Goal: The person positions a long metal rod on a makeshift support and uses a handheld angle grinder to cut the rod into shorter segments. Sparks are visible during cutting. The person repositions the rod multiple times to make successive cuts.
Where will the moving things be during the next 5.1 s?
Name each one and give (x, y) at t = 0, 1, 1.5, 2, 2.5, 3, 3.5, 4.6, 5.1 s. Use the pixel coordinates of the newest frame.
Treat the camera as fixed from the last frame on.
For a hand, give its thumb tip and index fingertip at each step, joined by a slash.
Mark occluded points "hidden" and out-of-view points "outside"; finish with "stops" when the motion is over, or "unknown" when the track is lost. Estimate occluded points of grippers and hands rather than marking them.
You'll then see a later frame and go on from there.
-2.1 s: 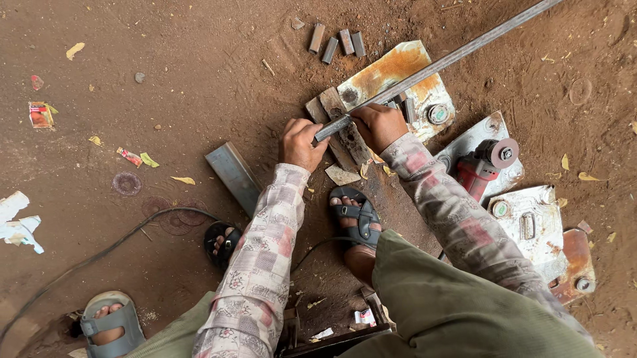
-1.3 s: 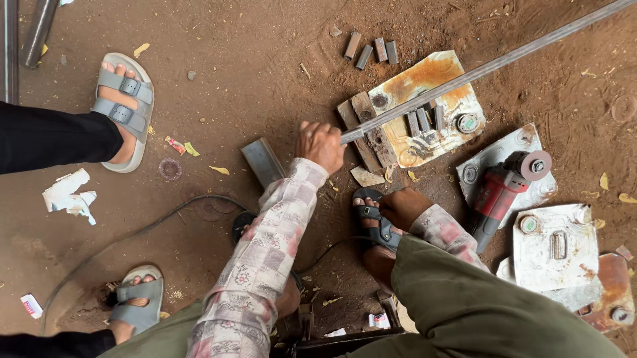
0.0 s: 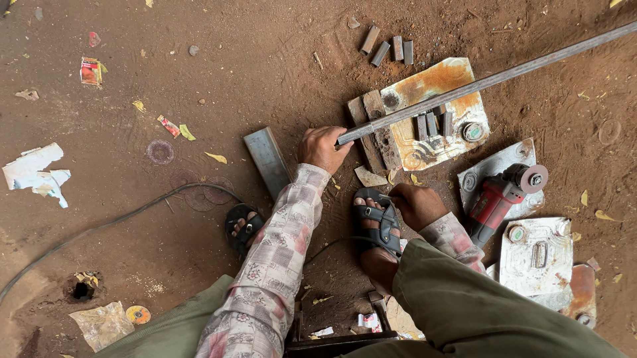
long square metal rod: (488, 82) (484, 78) (461, 84) (462, 87) (464, 88) (472, 84) (497, 79) (450, 96) (438, 101)
short square metal tube piece: (354, 134) (352, 132) (384, 117) (388, 117) (387, 119) (385, 121) (396, 121) (357, 131) (356, 131)
white chalk stick: hidden (371, 124) (384, 119) (397, 114) (410, 110) (378, 175) (351, 229) (346, 227) hidden
left hand: (350, 141)/(344, 131) (346, 138)/(341, 129) (380, 127)/(374, 117) (381, 127)/(375, 117) (379, 128)/(374, 116) (379, 126)/(373, 116) (383, 123)/(377, 122) (350, 143)/(343, 127) (350, 142)/(344, 131)
right hand: (395, 199)/(392, 194) (377, 129)/(373, 123) (404, 171)/(402, 169) (420, 166)/(418, 161) (416, 118)/(414, 111) (415, 169)/(412, 168) (360, 229)/(355, 229) (356, 227)/(351, 226) (381, 184)/(376, 175)

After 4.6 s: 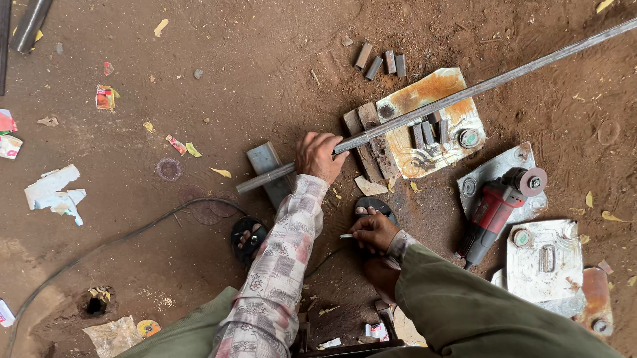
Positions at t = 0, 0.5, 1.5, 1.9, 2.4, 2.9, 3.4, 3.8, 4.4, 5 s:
long square metal rod: (438, 105) (427, 110) (447, 99) (431, 103) (432, 105) (426, 107) (433, 107) (425, 115) (413, 114) (413, 112)
short square metal tube piece: (351, 142) (351, 142) (339, 125) (379, 127) (379, 128) (376, 129) (366, 135) (338, 148) (359, 138) (358, 137)
white chalk stick: (346, 236) hidden hidden hidden hidden hidden hidden hidden hidden (395, 138)
left hand: (345, 154)/(339, 139) (345, 153)/(340, 143) (341, 135)/(335, 125) (373, 137)/(369, 125) (372, 138)/(367, 126) (369, 140)/(365, 127) (358, 142)/(354, 132) (336, 153)/(332, 143) (353, 147)/(347, 137) (352, 146)/(347, 134)
right hand: (356, 235)/(351, 235) (377, 193)/(373, 184) (388, 197)/(388, 196) (388, 205)/(386, 202) (411, 150)/(410, 142) (402, 127)/(400, 124) (369, 230)/(367, 230) (371, 230)/(367, 228) (374, 218)/(367, 215) (401, 146)/(401, 139)

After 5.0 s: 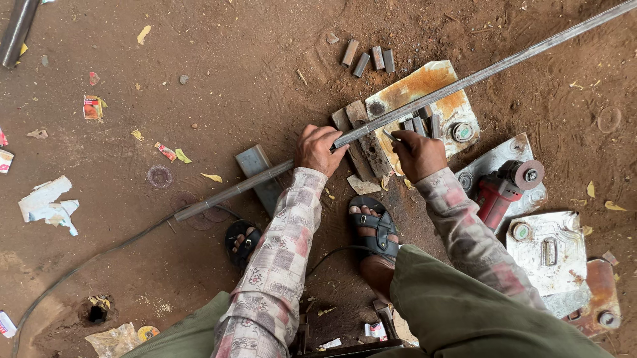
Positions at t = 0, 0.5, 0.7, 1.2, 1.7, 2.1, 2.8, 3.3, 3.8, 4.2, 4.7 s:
long square metal rod: (406, 109) (452, 102) (458, 106) (456, 99) (458, 93) (476, 89) (513, 76) (520, 69) (541, 61) (551, 61) outside
short square metal tube piece: (351, 136) (355, 136) (355, 133) (392, 118) (388, 116) (391, 116) (417, 100) (426, 99) (428, 99) (427, 101) (462, 227)
white chalk stick: (389, 136) (374, 123) hidden hidden hidden (422, 105) hidden hidden (467, 84) (451, 89) (464, 253)
left hand: (346, 146)/(340, 134) (343, 144)/(339, 134) (343, 143)/(339, 133) (376, 128)/(370, 118) (371, 130)/(368, 119) (371, 129)/(367, 119) (396, 118)/(389, 105) (405, 117)/(398, 103) (403, 116)/(399, 103) (402, 119)/(398, 109) (425, 220)/(421, 208)
right hand: (396, 144)/(395, 137) (375, 131)/(373, 128) (397, 161)/(400, 168) (399, 194)/(400, 195) (407, 174)/(404, 170) (410, 115)/(408, 110) (425, 175)/(425, 176) (430, 172)/(428, 170) (448, 99)/(444, 96) (435, 100)/(431, 99) (442, 251)/(444, 242)

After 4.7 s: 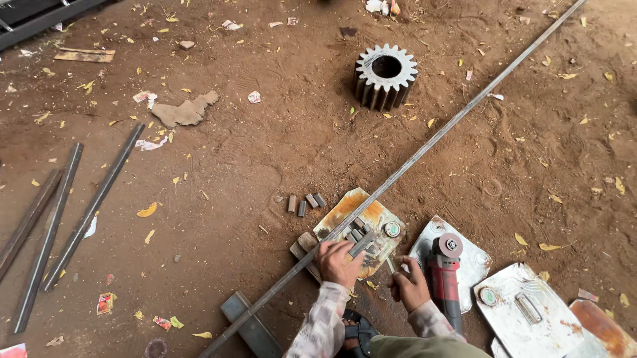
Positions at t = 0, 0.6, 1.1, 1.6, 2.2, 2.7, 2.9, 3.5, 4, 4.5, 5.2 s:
long square metal rod: (393, 179) (450, 250) (450, 250) (450, 250) (450, 250) (370, 152) (374, 135) (379, 133) (369, 149) (341, 157) (341, 157)
short square metal tube piece: (361, 245) (413, 290) (480, 316) (484, 306) (491, 291) stops
white chalk stick: (390, 266) (423, 295) hidden hidden (511, 316) (511, 316) hidden hidden hidden hidden hidden
red and black angle grinder: (445, 279) (445, 279) (445, 279) (445, 279) (445, 279) (445, 279) (445, 279) (445, 279) (445, 279) (399, 217) (304, 217)
left hand: (361, 256)/(353, 248) (380, 297)/(378, 290) (300, 285)/(294, 280) unknown
right hand: (397, 276)/(395, 268) (400, 279)/(408, 280) (464, 300)/(479, 304) (471, 276)/(493, 262) (554, 81)/outside (439, 271)/(381, 194) (394, 268)/(375, 270) (494, 235)/(479, 227) (542, 240)/(535, 229) (415, 214)/(420, 202) (357, 233)/(361, 199)

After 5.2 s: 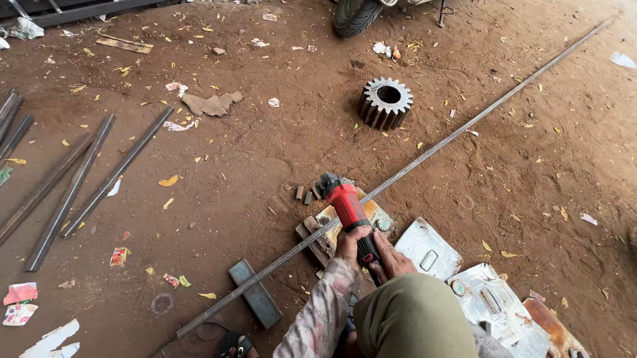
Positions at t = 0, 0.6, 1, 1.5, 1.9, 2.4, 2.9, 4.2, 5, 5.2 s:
long square metal rod: (400, 175) (400, 175) (400, 175) (400, 175) (377, 188) (323, 202) (298, 208) stops
red and black angle grinder: (349, 212) (353, 198) (357, 214) (387, 201) (382, 223) (378, 223) (364, 225) (353, 235) stops
left hand: (365, 231)/(366, 226) (377, 216)/(378, 214) (390, 250)/(367, 241) (226, 304)/(214, 292) (222, 356)/(210, 348) outside outside outside stops
right hand: (370, 265)/(378, 234) (379, 250)/(385, 224) (378, 236)/(376, 229) (405, 213)/(405, 203) (391, 239)/(395, 231) (389, 244)/(392, 226) (379, 252)/(385, 227) (370, 261)/(377, 235) stops

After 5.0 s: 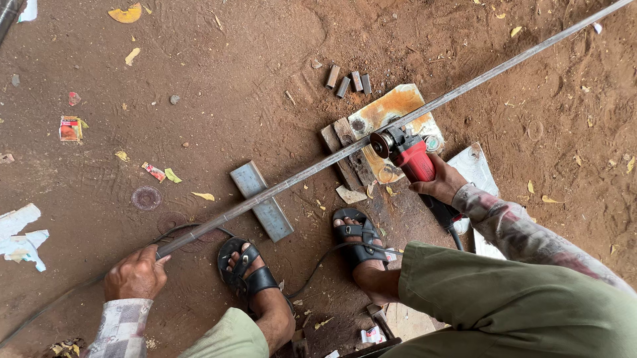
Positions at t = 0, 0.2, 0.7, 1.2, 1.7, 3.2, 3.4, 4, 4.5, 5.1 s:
long square metal rod: (388, 127) (390, 128) (399, 128) (398, 127) (397, 129) (393, 129) (401, 118) (392, 135) (399, 132) (371, 152)
red and black angle grinder: (417, 164) (417, 165) (416, 159) (411, 154) (412, 157) (410, 152) (416, 151) (420, 171) (418, 164) (414, 158)
left hand: (155, 258)/(151, 250) (154, 259)/(151, 248) (157, 260)/(153, 250) (156, 256)/(153, 249) (155, 255)/(153, 245) (165, 250)/(156, 241) (164, 263)/(160, 252) (157, 261)/(157, 254) stops
right hand: (412, 190)/(423, 158) (412, 189)/(423, 156) (410, 184)/(418, 157) (407, 180)/(414, 155) (406, 182)/(412, 157) (404, 178)/(412, 152) (412, 179)/(417, 156) (414, 197)/(426, 170) (413, 189)/(421, 161) (408, 183)/(418, 155)

